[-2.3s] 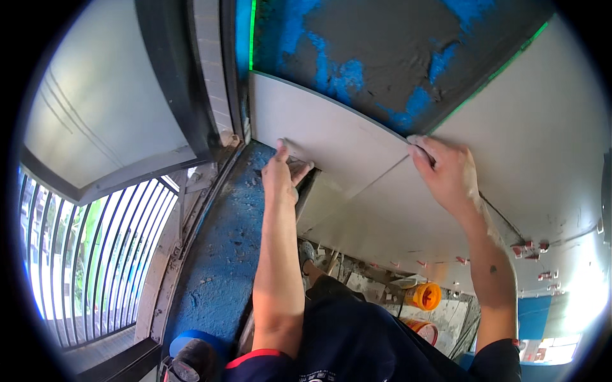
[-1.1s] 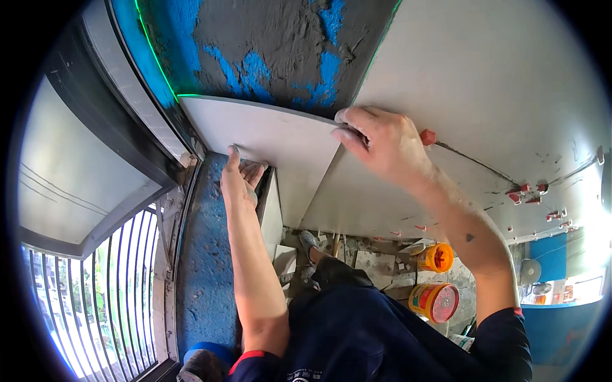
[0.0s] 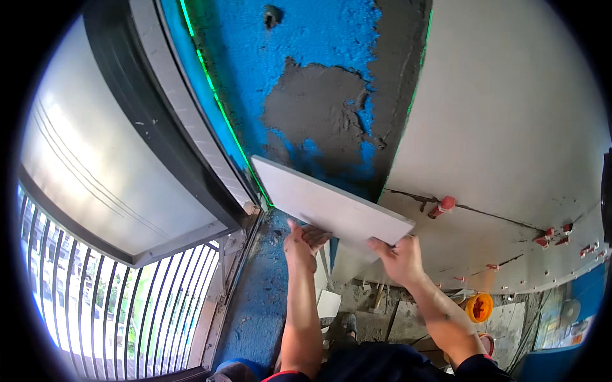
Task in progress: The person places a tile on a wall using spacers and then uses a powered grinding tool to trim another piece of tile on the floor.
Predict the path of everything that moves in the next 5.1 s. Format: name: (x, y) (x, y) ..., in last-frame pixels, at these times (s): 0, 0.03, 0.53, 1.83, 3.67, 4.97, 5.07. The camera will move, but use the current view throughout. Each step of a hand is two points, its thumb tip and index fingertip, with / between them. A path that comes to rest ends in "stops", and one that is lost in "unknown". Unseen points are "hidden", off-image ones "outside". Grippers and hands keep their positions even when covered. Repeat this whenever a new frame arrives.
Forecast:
L-shaped beige tile: (333, 208) (339, 208) (427, 249) (523, 381) (488, 376) hidden hidden
left hand: (287, 219)/(316, 227) (290, 220)/(319, 228) (383, 280)/(396, 277) (495, 378)/(505, 371) (427, 316)/(430, 313) (455, 338)/(462, 333) (452, 345)/(456, 339)
right hand: (371, 241)/(374, 234) (376, 242)/(379, 236) (489, 283)/(487, 283) unknown

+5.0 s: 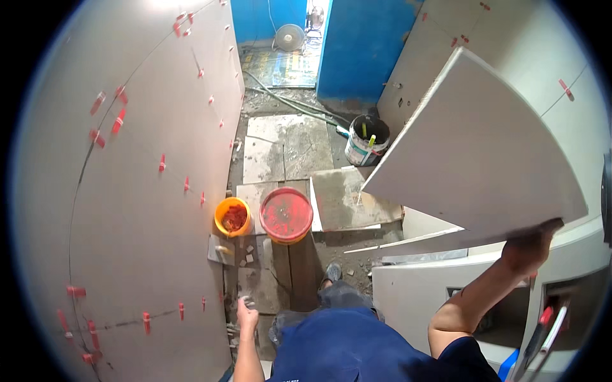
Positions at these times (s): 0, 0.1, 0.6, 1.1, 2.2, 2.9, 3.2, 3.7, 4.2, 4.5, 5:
L-shaped beige tile: (483, 167) (474, 145) (454, 97) (430, 28) (335, 1) outside outside outside outside outside outside
left hand: (254, 310)/(250, 298) (265, 307)/(259, 298) (278, 277)/(277, 273) (270, 164)/(267, 166) (253, 92)/(250, 97) (302, 6)/(306, 7) outside/(314, 3) outside outside outside outside
right hand: (558, 227)/(553, 205) (554, 199)/(548, 180) (525, 108)/(517, 100) (470, 16)/(471, 21) outside outside outside outside (361, 13)/(360, 15) (359, 4)/(359, 6) outside

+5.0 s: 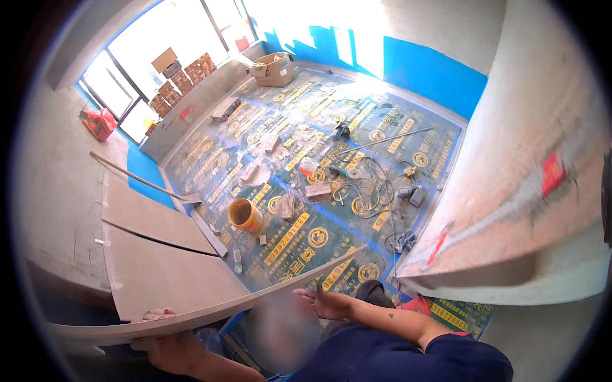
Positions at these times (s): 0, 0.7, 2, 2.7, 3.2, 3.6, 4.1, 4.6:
L-shaped beige tile: (215, 313) (264, 118) (251, 176) (241, 198) (241, 187) (249, 176) (248, 174) (246, 182)
green and silver angle grinder: (338, 173) (338, 173) (338, 173) (338, 173) (338, 173) (338, 173) (348, 175) (353, 170)
left hand: (136, 332)/(139, 314) (200, 182)/(207, 174) (249, 227)/(254, 224) (238, 240)/(240, 238) (249, 210)/(242, 213) (264, 205)/(255, 200) (247, 204)/(241, 200) (249, 202)/(244, 198)
right hand: (320, 283)/(296, 295) (328, 127)/(319, 133) (278, 153)/(275, 162) (249, 181)/(249, 185) (265, 191)/(266, 197) (308, 186)/(308, 190) (357, 168)/(350, 173) (359, 166)/(358, 171)

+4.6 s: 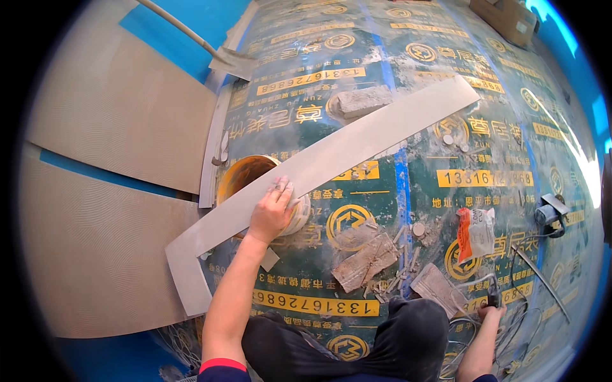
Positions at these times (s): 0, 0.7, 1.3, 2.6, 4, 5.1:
L-shaped beige tile: (316, 167) (328, 161) (343, 169) (277, 186) (299, 173) (311, 174)
green and silver angle grinder: (494, 294) (543, 292) (431, 207) (406, 268) (352, 231) (322, 245)
left hand: (292, 203)/(289, 185) (301, 203)/(294, 189) (408, 290)/(403, 250) (208, 208)/(206, 214) (258, 176)/(252, 198) (259, 185)/(252, 212)
right hand: (503, 301)/(494, 302) (542, 296)/(539, 285) (426, 228)/(424, 198) (398, 286)/(405, 257) (356, 258)/(369, 232) (337, 270)/(340, 236)

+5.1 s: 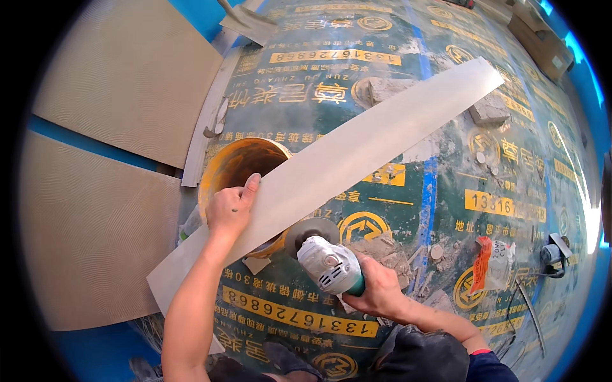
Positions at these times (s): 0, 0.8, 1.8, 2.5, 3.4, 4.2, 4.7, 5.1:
L-shaped beige tile: (325, 170) (337, 162) (351, 148) (356, 149) (360, 135) (346, 140) (356, 144) (372, 143)
green and silver angle grinder: (333, 265) (380, 231) (422, 188) (442, 181) (432, 190) (486, 233) (460, 226) (467, 214)
left hand: (257, 177)/(243, 210) (254, 181)/(240, 211) (247, 182)/(236, 210) (247, 184)/(236, 211) (240, 186)/(234, 211) (279, 157)/(263, 183) (255, 182)/(241, 210) (277, 176)/(260, 154)
right hand: (345, 294)/(354, 255) (382, 264)/(399, 230) (423, 225)/(436, 202) (443, 217)/(454, 193) (447, 217)/(453, 193) (478, 254)/(482, 231) (458, 261)/(467, 227) (462, 248)/(471, 219)

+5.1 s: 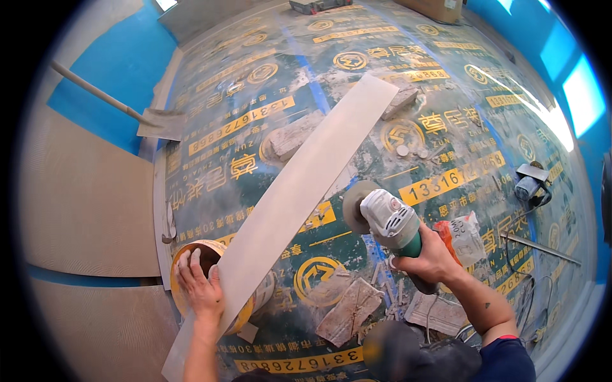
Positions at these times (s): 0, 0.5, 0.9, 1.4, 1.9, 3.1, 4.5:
L-shaped beige tile: (285, 201) (293, 196) (295, 195) (298, 183) (303, 179) (306, 171) (298, 177)
green and silver angle grinder: (392, 224) (351, 253) (362, 224) (362, 220) (406, 159) (380, 184) (411, 139)
left hand: (215, 268)/(197, 255) (232, 237)/(231, 253) (231, 241)/(227, 258) (230, 242)/(227, 257) (231, 241)/(228, 259) (230, 243)/(227, 259) (209, 264)/(209, 258)
right hand: (399, 260)/(401, 226) (374, 278)/(372, 244) (381, 254)/(383, 223) (386, 244)/(389, 214) (411, 192)/(410, 165) (401, 211)/(399, 182) (419, 166)/(416, 143)

